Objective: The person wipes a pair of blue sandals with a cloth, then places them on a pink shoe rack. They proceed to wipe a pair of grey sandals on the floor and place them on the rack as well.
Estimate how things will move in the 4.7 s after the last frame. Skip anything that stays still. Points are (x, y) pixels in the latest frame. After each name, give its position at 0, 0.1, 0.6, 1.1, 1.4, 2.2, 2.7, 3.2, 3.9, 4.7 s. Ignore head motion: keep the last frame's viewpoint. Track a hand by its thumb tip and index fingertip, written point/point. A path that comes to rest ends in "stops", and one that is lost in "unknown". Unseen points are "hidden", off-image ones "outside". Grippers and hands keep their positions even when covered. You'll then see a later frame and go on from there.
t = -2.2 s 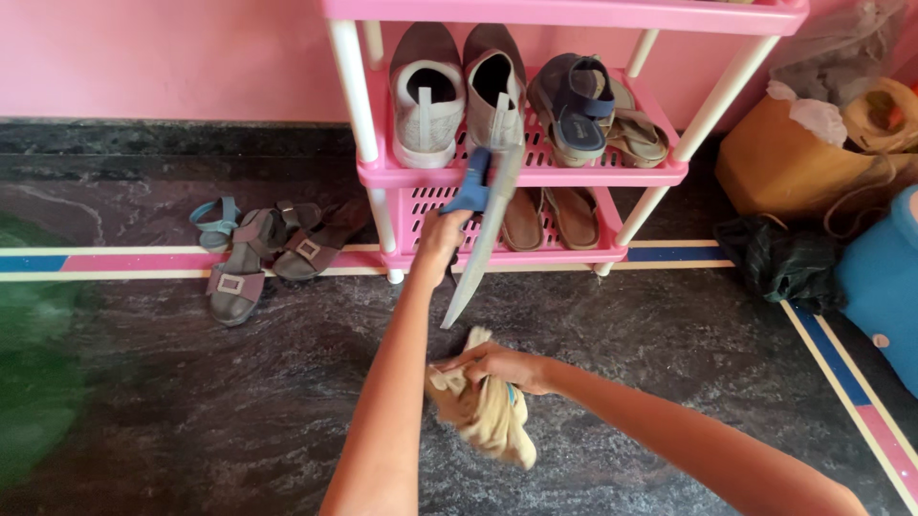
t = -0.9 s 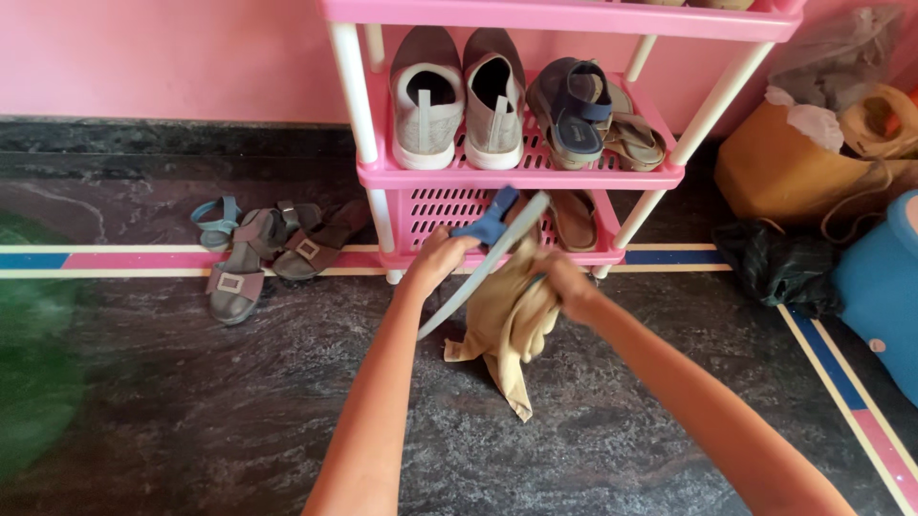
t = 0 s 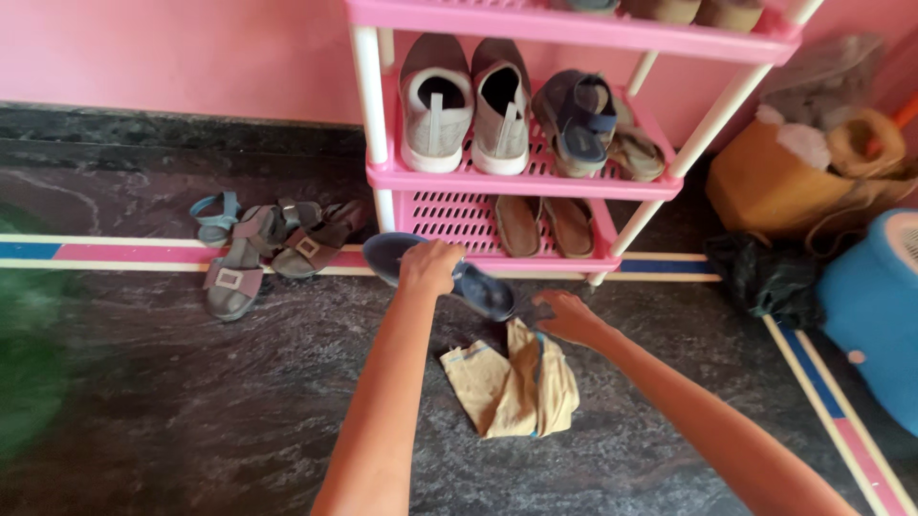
navy blue sandal: (445, 275) (452, 271) (504, 296) (474, 206) (466, 211) (488, 204) (516, 193) (545, 188) (596, 198) (603, 164)
left hand: (445, 276)/(461, 258) (452, 277)/(463, 266) (484, 271)/(501, 258) (473, 217)/(494, 201) (465, 208)/(473, 196) (469, 174)/(454, 163) (522, 222)/(490, 178) (541, 238)/(513, 181) (562, 274)/(540, 206) (597, 269)/(585, 213)
right hand: (541, 326)/(536, 300) (530, 317)/(541, 268) (502, 304)/(510, 280) (495, 289)/(495, 294) (487, 251)/(515, 234) (519, 196)/(511, 173) (540, 178)/(549, 171) (574, 167)/(588, 161) (611, 185)/(622, 182) (622, 161)/(629, 141)

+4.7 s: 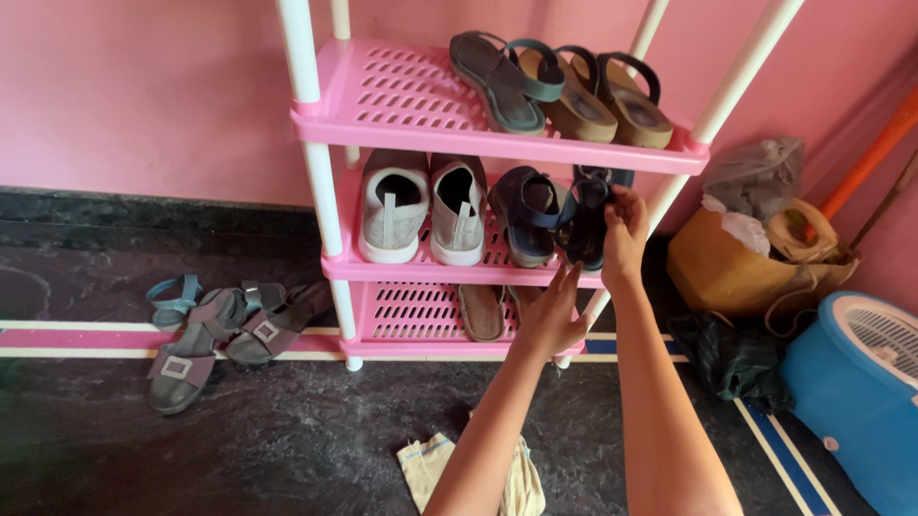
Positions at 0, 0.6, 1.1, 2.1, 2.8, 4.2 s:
navy blue sandal: (590, 215) (556, 212) (584, 206) (590, 223) stops
left hand: (589, 316)/(574, 261) (514, 336)/(516, 327) (498, 322)/(505, 318) (488, 314)/(488, 306) (438, 291)/(444, 255) (282, 324)/(287, 306)
right hand: (608, 209)/(613, 190) (587, 213)/(592, 207) (589, 178)/(632, 218) (572, 193)/(631, 178) (537, 225)/(547, 180) (475, 265)/(479, 219)

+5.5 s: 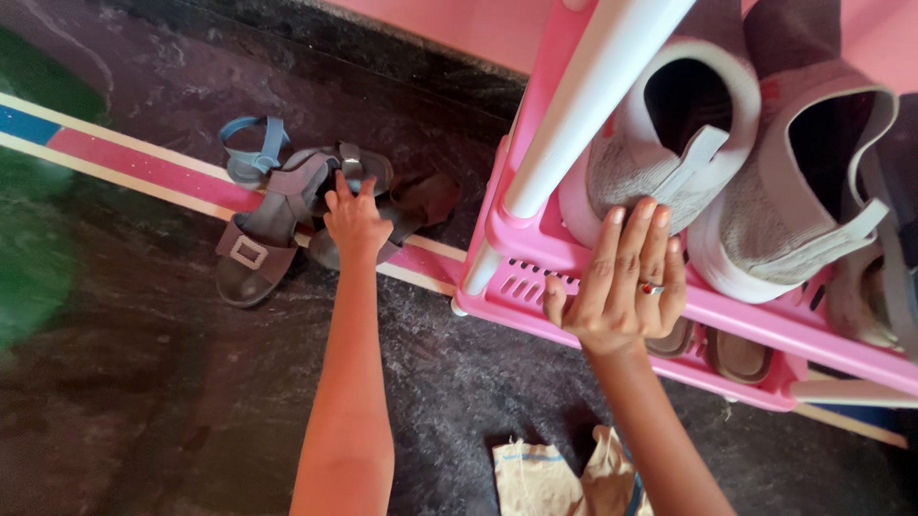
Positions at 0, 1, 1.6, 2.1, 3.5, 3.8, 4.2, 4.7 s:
beige cloth: (567, 480) (567, 480) (567, 480) (567, 480) (545, 399) (536, 383) (544, 368) (551, 352)
grey-blue ankle-strap sandal: (294, 161) (349, 166) (388, 200) (488, 259) (521, 264) (544, 286) (508, 338) (459, 338)
left hand: (376, 223)/(371, 180) (326, 138)/(319, 128) (369, 120)/(336, 133) (467, 181)/(437, 174) (530, 214)/(513, 226) (534, 233)/(531, 243) (489, 256)/(495, 269) (484, 310)/(477, 303)
right hand: (561, 268)/(622, 205) (563, 227)/(626, 175) (588, 176)/(624, 110) (566, 126)/(575, 99) (584, 376)/(596, 367) (574, 341)/(569, 325) (579, 324)/(599, 317) (597, 303)/(605, 305)

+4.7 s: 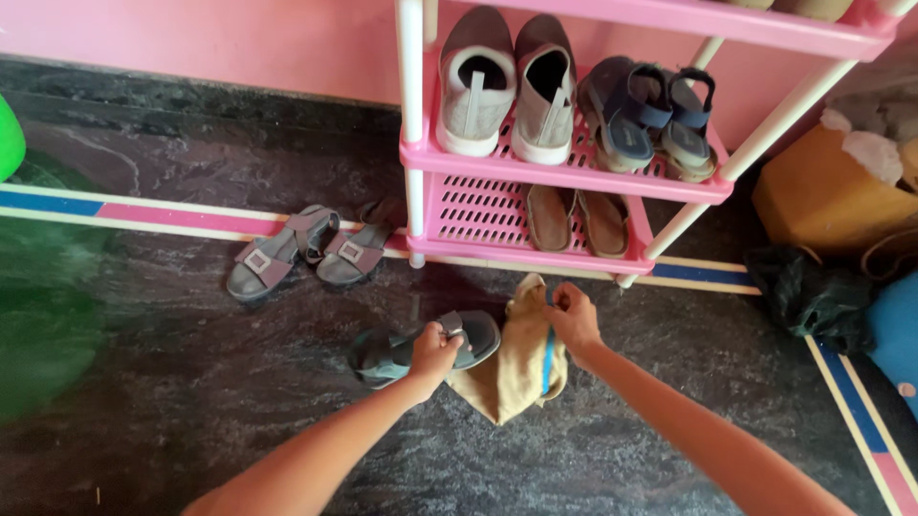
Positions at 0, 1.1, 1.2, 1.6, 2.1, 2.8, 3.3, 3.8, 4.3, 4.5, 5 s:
beige cloth: (519, 358) (567, 288) (553, 293) (548, 321) (543, 347) (561, 347) (570, 360) (573, 362) (570, 352) (573, 356) (578, 364)
grey-blue ankle-strap sandal: (423, 348) (403, 361) (402, 362) (403, 371) (405, 369) (415, 366) (416, 371) (418, 365) (424, 357) (429, 358) (432, 357)
left hand: (459, 338)/(452, 334) (449, 344)/(437, 345) (447, 346)/(441, 348) (451, 351)/(441, 353) (445, 360)/(443, 353) (465, 360)/(453, 353) (466, 367)/(452, 353) (465, 360)/(457, 350) (475, 354)/(458, 332) (477, 358)/(464, 337) (477, 362)/(469, 342)
right hand: (548, 309)/(556, 309) (616, 226)/(606, 216) (584, 243)/(572, 228) (566, 277)/(576, 279) (527, 310)/(520, 309) (482, 370)/(468, 351) (495, 370)/(470, 353) (528, 409)/(499, 399) (501, 348)/(489, 342) (505, 359)/(494, 353) (520, 374)/(504, 369)

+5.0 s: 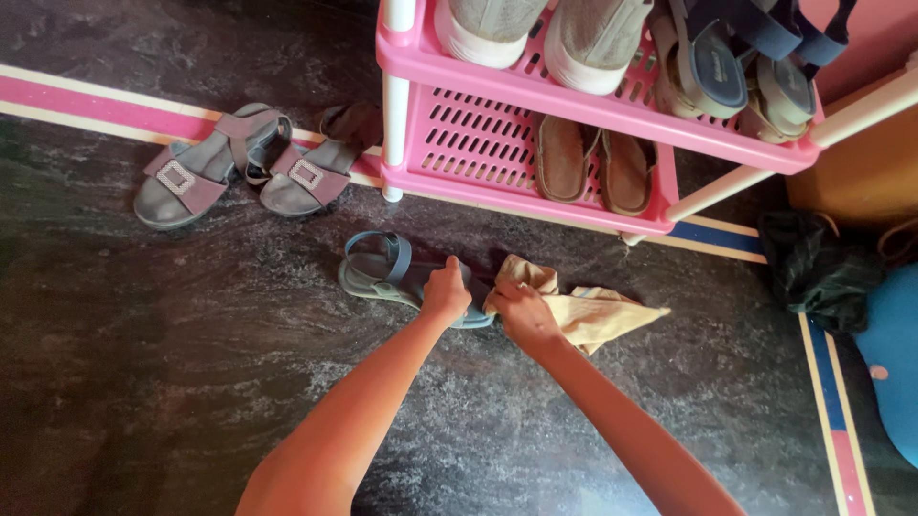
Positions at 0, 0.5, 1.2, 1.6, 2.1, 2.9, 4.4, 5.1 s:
beige cloth: (579, 310) (578, 308) (568, 314) (559, 331) (566, 312) (567, 324) (569, 342) (528, 336)
grey-blue ankle-strap sandal: (413, 284) (416, 284) (415, 282) (419, 281) (414, 278) (412, 278) (431, 265) (435, 269)
left hand: (461, 293)/(454, 271) (464, 287)/(457, 272) (457, 287)/(458, 268) (467, 294)/(457, 265) (456, 282)/(460, 262) (456, 286)/(454, 258) (449, 297)/(458, 276) (448, 259)/(459, 294)
right hand: (508, 310)/(492, 304) (504, 321)/(493, 315) (478, 301)/(476, 280) (480, 376)/(467, 365) (488, 303)/(474, 276) (489, 316)/(473, 296) (479, 334)/(485, 334) (455, 347)/(428, 321)

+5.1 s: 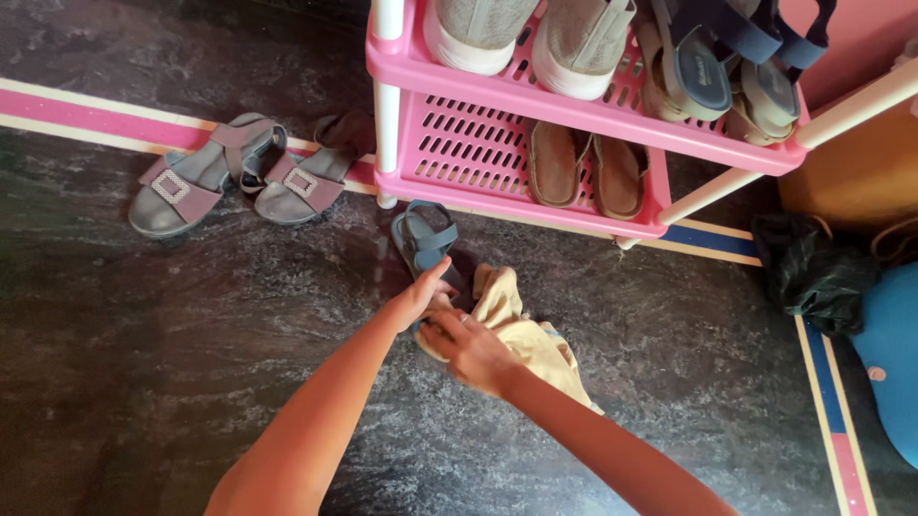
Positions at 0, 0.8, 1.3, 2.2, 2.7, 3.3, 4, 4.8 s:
beige cloth: (522, 341) (560, 332) (544, 341) (548, 310) (561, 306) (598, 360) (527, 326) (532, 315)
grey-blue ankle-strap sandal: (429, 272) (432, 281) (445, 282) (455, 287) (458, 277) (445, 283) (443, 323) (442, 315)
left hand: (442, 262)/(454, 298) (451, 263)/(459, 310) (454, 271)/(453, 302) (464, 317)/(458, 314) (453, 311)/(464, 305) (401, 297)/(399, 298) (425, 299)/(431, 284) (425, 314)/(439, 268)
right hand: (449, 352)/(421, 326) (511, 322)/(490, 308) (479, 337)/(460, 300) (495, 305)/(462, 289) (515, 296)/(506, 291) (562, 301)/(565, 301) (472, 300)/(452, 281) (485, 319)/(454, 320)

